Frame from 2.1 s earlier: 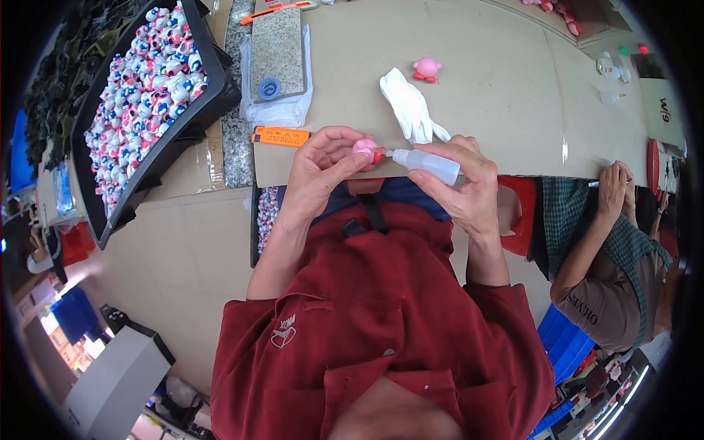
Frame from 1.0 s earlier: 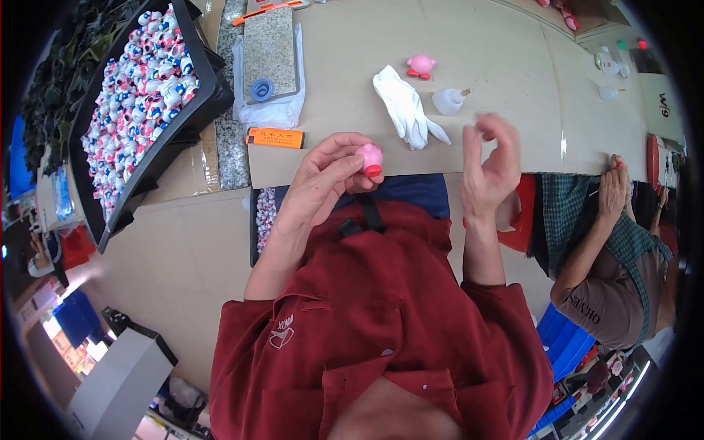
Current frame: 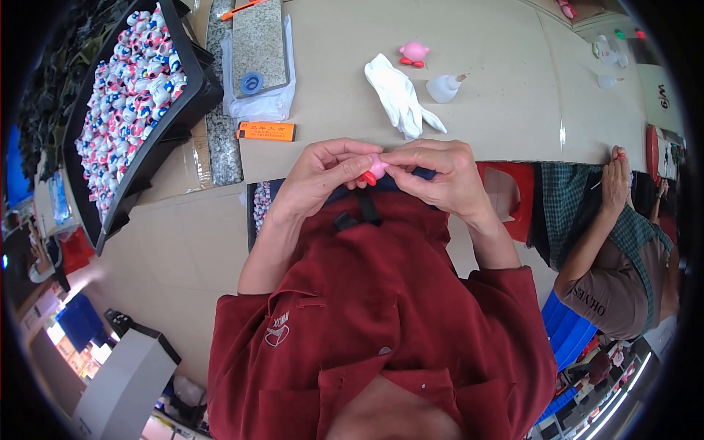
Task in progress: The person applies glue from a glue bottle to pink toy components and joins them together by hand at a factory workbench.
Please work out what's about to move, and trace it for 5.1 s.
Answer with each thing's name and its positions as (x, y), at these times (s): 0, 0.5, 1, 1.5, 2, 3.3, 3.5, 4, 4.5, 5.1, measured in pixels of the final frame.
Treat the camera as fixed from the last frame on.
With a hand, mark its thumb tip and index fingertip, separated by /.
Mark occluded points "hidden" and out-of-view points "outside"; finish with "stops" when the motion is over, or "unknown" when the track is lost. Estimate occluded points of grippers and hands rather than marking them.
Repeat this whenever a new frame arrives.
pink toy figure with red feet: (374, 169) (367, 166) (365, 160) (362, 157) (361, 156) (362, 145) (363, 146) (362, 147) (342, 133) (336, 129)
white fabric glove: (397, 96) (397, 96) (397, 96) (397, 96) (397, 96) (397, 96) (397, 96) (397, 96) (368, 95) (369, 93)
left hand: (365, 165)/(376, 151) (364, 174)/(374, 146) (362, 167)/(371, 144) (358, 165)/(369, 143) (356, 163)/(369, 139) (358, 154)/(364, 122) (361, 157)/(365, 123) (360, 159)/(364, 126) (345, 149)/(336, 116) (337, 143)/(327, 112)
right hand: (395, 171)/(385, 159) (390, 171)/(382, 159) (385, 169)/(377, 155) (381, 166)/(375, 152) (380, 163)/(373, 149) (378, 146)/(367, 134) (379, 146)/(368, 133) (380, 152)/(369, 139) (383, 127)/(381, 108) (392, 121)/(393, 100)

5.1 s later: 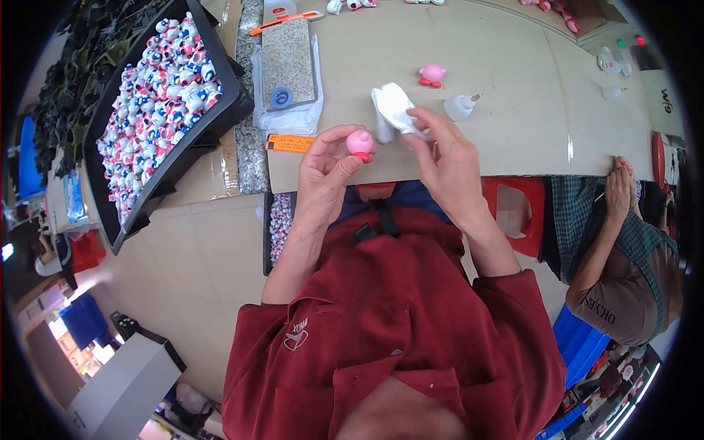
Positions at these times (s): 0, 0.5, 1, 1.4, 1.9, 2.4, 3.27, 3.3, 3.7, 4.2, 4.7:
pink toy figure with red feet: (361, 144) (373, 157) (379, 165) (380, 154) (383, 155) (381, 154) (383, 156) (383, 156) (380, 149) (370, 141) (370, 143)
translucent glue bottle: (460, 107) (460, 107) (460, 107) (460, 107) (460, 107) (460, 107) (460, 107) (460, 107) (460, 107) (455, 152) (439, 168)
left hand: (362, 157)/(353, 128) (364, 166)/(367, 134) (375, 172)/(380, 143) (376, 165)/(375, 136) (385, 171)/(380, 137) (371, 159)/(369, 137) (385, 170)/(382, 147) (385, 169)/(382, 147) (384, 161)/(379, 141) (377, 157)/(366, 132) (376, 157)/(365, 132)
right hand: (413, 137)/(414, 118) (391, 149)/(382, 139) (403, 158)/(387, 149) (391, 162)/(383, 140) (396, 154)/(386, 135) (397, 151)/(388, 135) (400, 159)/(395, 146) (402, 159)/(397, 146) (461, 121)/(484, 102) (443, 159)/(453, 137) (423, 178)/(436, 149)

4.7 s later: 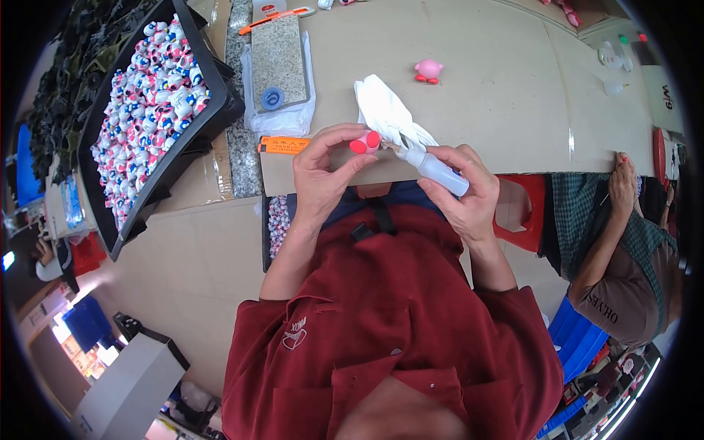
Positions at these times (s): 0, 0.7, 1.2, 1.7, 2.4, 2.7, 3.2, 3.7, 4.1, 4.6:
pink toy figure with red feet: (365, 143) (365, 146) (367, 147) (421, 40) (431, 30) stops
translucent glue bottle: (437, 170) (450, 154) (456, 149) (507, 124) (515, 117) (515, 119) (527, 117) (464, 137) (444, 134) (448, 146)
pink toy figure with red feet: hidden hidden hidden hidden hidden hidden (466, 50) (421, 145) (406, 153) (399, 145)
left hand: (372, 158)/(361, 132) (375, 158)/(366, 132) (375, 159)/(370, 136) (428, 52)/(424, 34) outside outside (468, 58)/(467, 35) (420, 163)/(409, 117) (402, 167)/(400, 126) (399, 155)/(399, 122)
right hand: (420, 180)/(434, 150) (435, 163)/(443, 133) (443, 157)/(451, 129) (495, 126)/(501, 107) (502, 118)/(507, 103) (499, 120)/(507, 104) (515, 116)/(519, 101) (443, 140)/(439, 121) (430, 142)/(422, 124) (421, 155)/(419, 133)

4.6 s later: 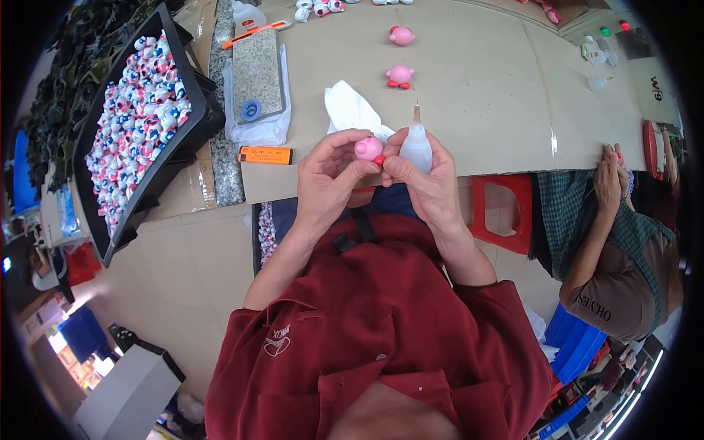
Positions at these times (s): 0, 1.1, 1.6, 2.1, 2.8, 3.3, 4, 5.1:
translucent glue bottle: (416, 148) (407, 151) (421, 158) (410, 169) (403, 166) (403, 165) (404, 168) (440, 107)
pink toy figure with red feet: (370, 151) (363, 155) (342, 151) stops
left hand: (371, 161)/(370, 128) (369, 173)/(363, 135) (358, 163)/(342, 140) stops
right hand: (390, 160)/(389, 138) (383, 161)/(383, 146) (407, 168)/(408, 142) (391, 179)/(398, 150) (384, 178)/(393, 150) (384, 178)/(392, 149) (386, 180)/(394, 153) (432, 114)/(440, 96)

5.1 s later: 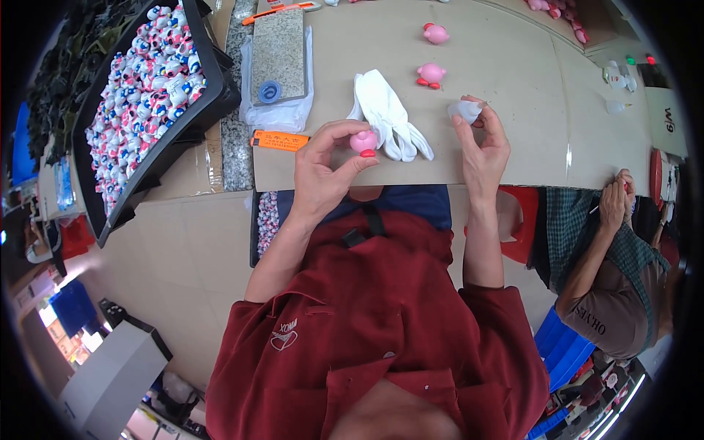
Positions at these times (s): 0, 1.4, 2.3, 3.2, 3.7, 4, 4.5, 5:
white fabric glove: (386, 113) (386, 113) (377, 151) (395, 88) stops
pink toy figure with red feet: (364, 142) (373, 159) (356, 155) (365, 162) (360, 162) (360, 161) (361, 155) (367, 153)
left hand: (374, 160)/(365, 127) (379, 177)/(370, 149) (368, 170)/(350, 126) (357, 172)/(366, 149) (362, 172)/(366, 149) (363, 172)/(365, 148) (366, 171)/(359, 142) (357, 152)/(363, 136)
right hand: (458, 117)/(467, 99) (391, 154)/(383, 144) (381, 149)/(376, 126) (385, 161)/(380, 149) (381, 167)/(374, 154) (381, 165)/(374, 152) (376, 157)/(370, 142) (382, 152)/(372, 137)

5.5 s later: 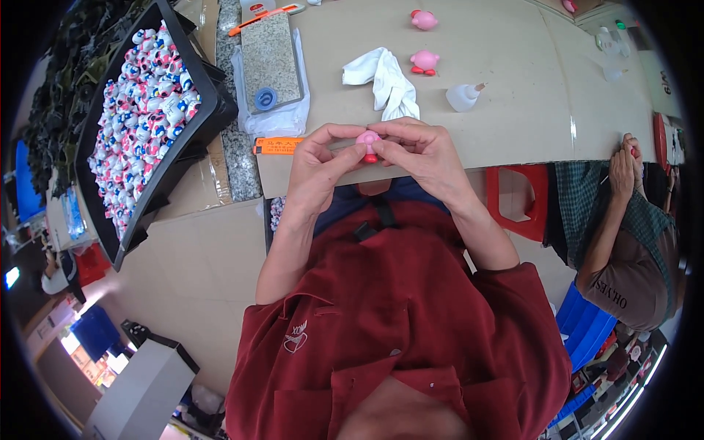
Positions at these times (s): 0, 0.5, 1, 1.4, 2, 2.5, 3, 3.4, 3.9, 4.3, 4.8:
pink toy figure with red feet: (368, 144) (367, 142) (366, 140) (367, 137) (368, 140) (366, 138) (364, 154) (364, 157) (362, 157) (368, 159) (369, 159)
left hand: (363, 146)/(364, 130) (361, 143)/(361, 131) (360, 141)/(362, 129) (357, 138)/(359, 115) (356, 142)/(358, 118) (357, 140)/(359, 116) (359, 156)/(364, 137) (359, 159)/(363, 141) (368, 170)/(368, 145) stops
right hand: (378, 142)/(368, 131) (374, 139)/(368, 130) (374, 137)/(368, 130) (379, 148)/(369, 122) (372, 158)/(372, 126) (372, 158)/(370, 124) (374, 166)/(374, 145) (376, 167)/(373, 152) (382, 166)/(380, 144) stops

